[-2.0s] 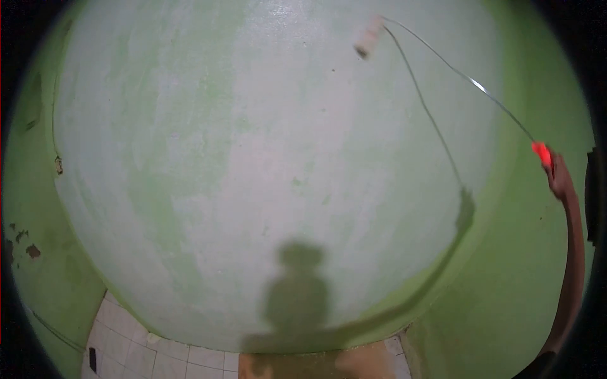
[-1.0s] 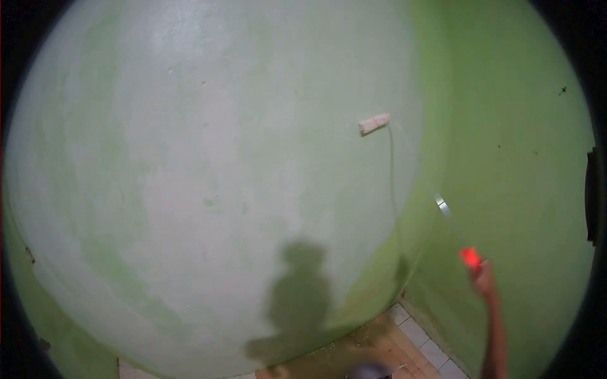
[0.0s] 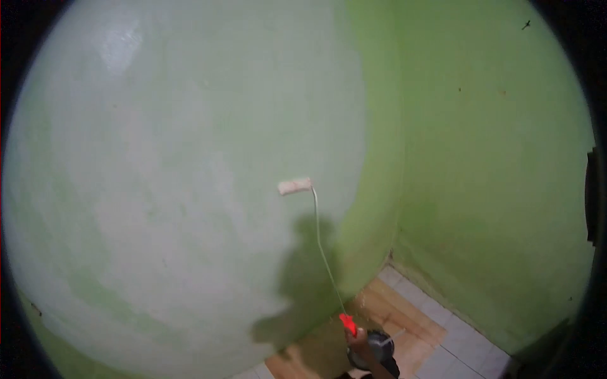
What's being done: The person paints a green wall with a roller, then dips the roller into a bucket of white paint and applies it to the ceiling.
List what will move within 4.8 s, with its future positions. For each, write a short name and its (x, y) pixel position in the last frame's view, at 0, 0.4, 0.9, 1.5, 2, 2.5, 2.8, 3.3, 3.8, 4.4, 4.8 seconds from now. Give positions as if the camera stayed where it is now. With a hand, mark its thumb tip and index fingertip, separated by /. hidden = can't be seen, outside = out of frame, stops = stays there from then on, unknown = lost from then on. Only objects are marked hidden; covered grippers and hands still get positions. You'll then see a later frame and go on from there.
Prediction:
long paint roller with orange handle: (326, 263) (360, 186) (393, 330) (389, 344) (374, 359) (375, 362) (381, 363) (383, 370) (383, 366) (387, 370) (388, 368)
left hand: (268, 345)/(272, 343) (295, 370)/(299, 371) outside outside outside outside outside outside outside outside outside
right hand: (347, 327)/(348, 325) (383, 242)/(382, 240) (424, 354)/(429, 359) (398, 352)/(405, 356) (378, 369)/(383, 373) (384, 365)/(380, 372) (391, 373)/(389, 378) outside outside outside outside

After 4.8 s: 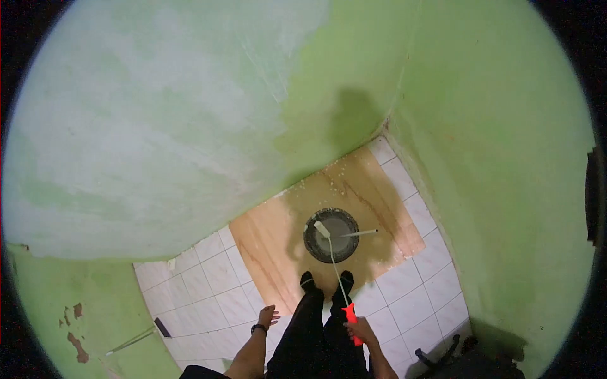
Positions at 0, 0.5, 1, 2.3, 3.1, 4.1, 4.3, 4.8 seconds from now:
long paint roller with orange handle: (339, 277) (304, 203) (346, 139) (442, 23) (399, 31) (354, 96) (341, 152) (342, 109)
left hand: (275, 306)/(275, 307) (267, 308)/(267, 309) (277, 311)/(277, 312) (280, 304)/(280, 304) (274, 283)/(274, 283) (316, 303)/(299, 305) (314, 305)/(292, 305) (311, 304)/(296, 305)
right hand: (345, 326)/(350, 327) (311, 264)/(314, 260) (340, 195)/(342, 195) (436, 85)/(437, 90) (409, 113)/(412, 114) (360, 168)/(364, 175) (355, 210)/(359, 216) (346, 173)/(350, 181)

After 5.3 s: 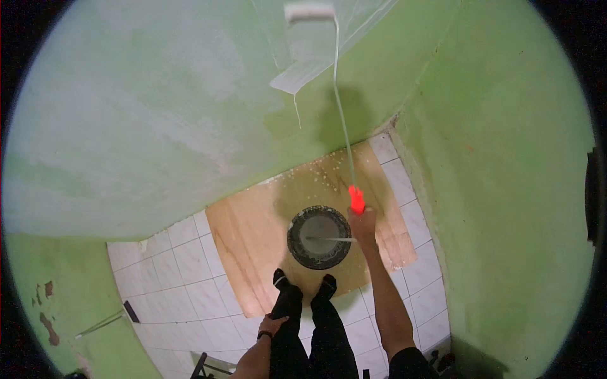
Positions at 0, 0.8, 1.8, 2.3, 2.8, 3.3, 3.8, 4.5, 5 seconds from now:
long paint roller with orange handle: (342, 118) (320, 131) (327, 216) (336, 171) (320, 192) (321, 193) (275, 177) (288, 167) (287, 159)
left hand: (289, 319)/(272, 316) (291, 317)/(274, 315) (293, 319)/(275, 318) (293, 320)/(275, 319) (293, 317)/(275, 315) (279, 320)/(269, 318) (240, 332)/(235, 329) (266, 360)/(258, 359) (284, 367)/(275, 367)
right hand: (352, 208)/(356, 215) (347, 212)/(353, 217) (340, 255)/(344, 262) (355, 204)/(362, 207) (335, 259)/(339, 259) (352, 263)/(358, 262) (288, 206)/(300, 213) (298, 189)/(301, 196) (297, 176)/(298, 179)

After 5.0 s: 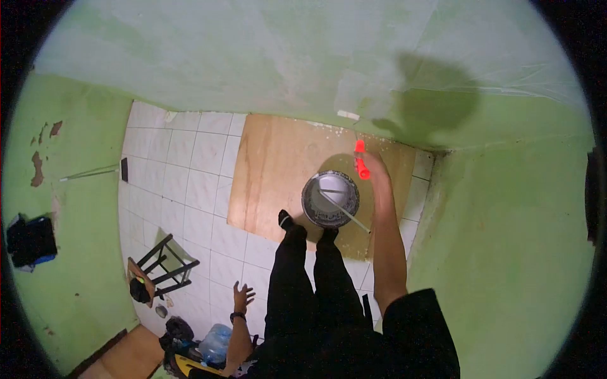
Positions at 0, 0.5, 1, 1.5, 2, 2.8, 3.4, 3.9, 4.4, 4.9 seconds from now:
long paint roller with orange handle: (359, 141) (372, 142) (373, 144) (350, 137) (357, 139) (407, 159) (452, 182) (477, 202) (486, 233) (484, 217)
left hand: (247, 286)/(238, 282) (259, 279)/(251, 274) (263, 284)/(255, 278) (255, 295)/(247, 291) (258, 297)/(250, 294) (256, 284)/(246, 279) (261, 284)/(259, 282) (262, 267)/(259, 263) (261, 266)/(260, 262) (257, 274)/(257, 270)
right hand: (358, 159)/(357, 161) (370, 151)/(370, 155) (373, 156)/(372, 157) (349, 147)/(347, 149) (364, 146)/(361, 147) (405, 185)/(400, 185) (445, 237)/(436, 233) (462, 254)/(455, 249) (445, 319)/(446, 301) (419, 302)/(416, 299)

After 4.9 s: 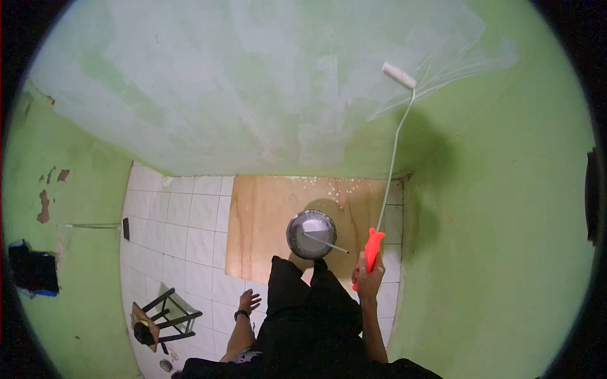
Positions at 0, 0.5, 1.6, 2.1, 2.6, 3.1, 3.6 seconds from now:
long paint roller with orange handle: (390, 178) (384, 139) (347, 163) (346, 165) (347, 197) (326, 166) (321, 196)
left hand: (252, 290)/(252, 290) (247, 293)/(248, 292) (252, 292)/(252, 292) (252, 286)/(251, 287) (250, 300)/(250, 300) (248, 294)/(247, 294) (248, 309)/(248, 310)
right hand: (365, 253)/(364, 254) (357, 216)/(356, 218) (341, 235)/(344, 237) (343, 233)/(341, 236) (345, 249)/(345, 258) (329, 228)/(331, 225) (326, 244)/(328, 250)

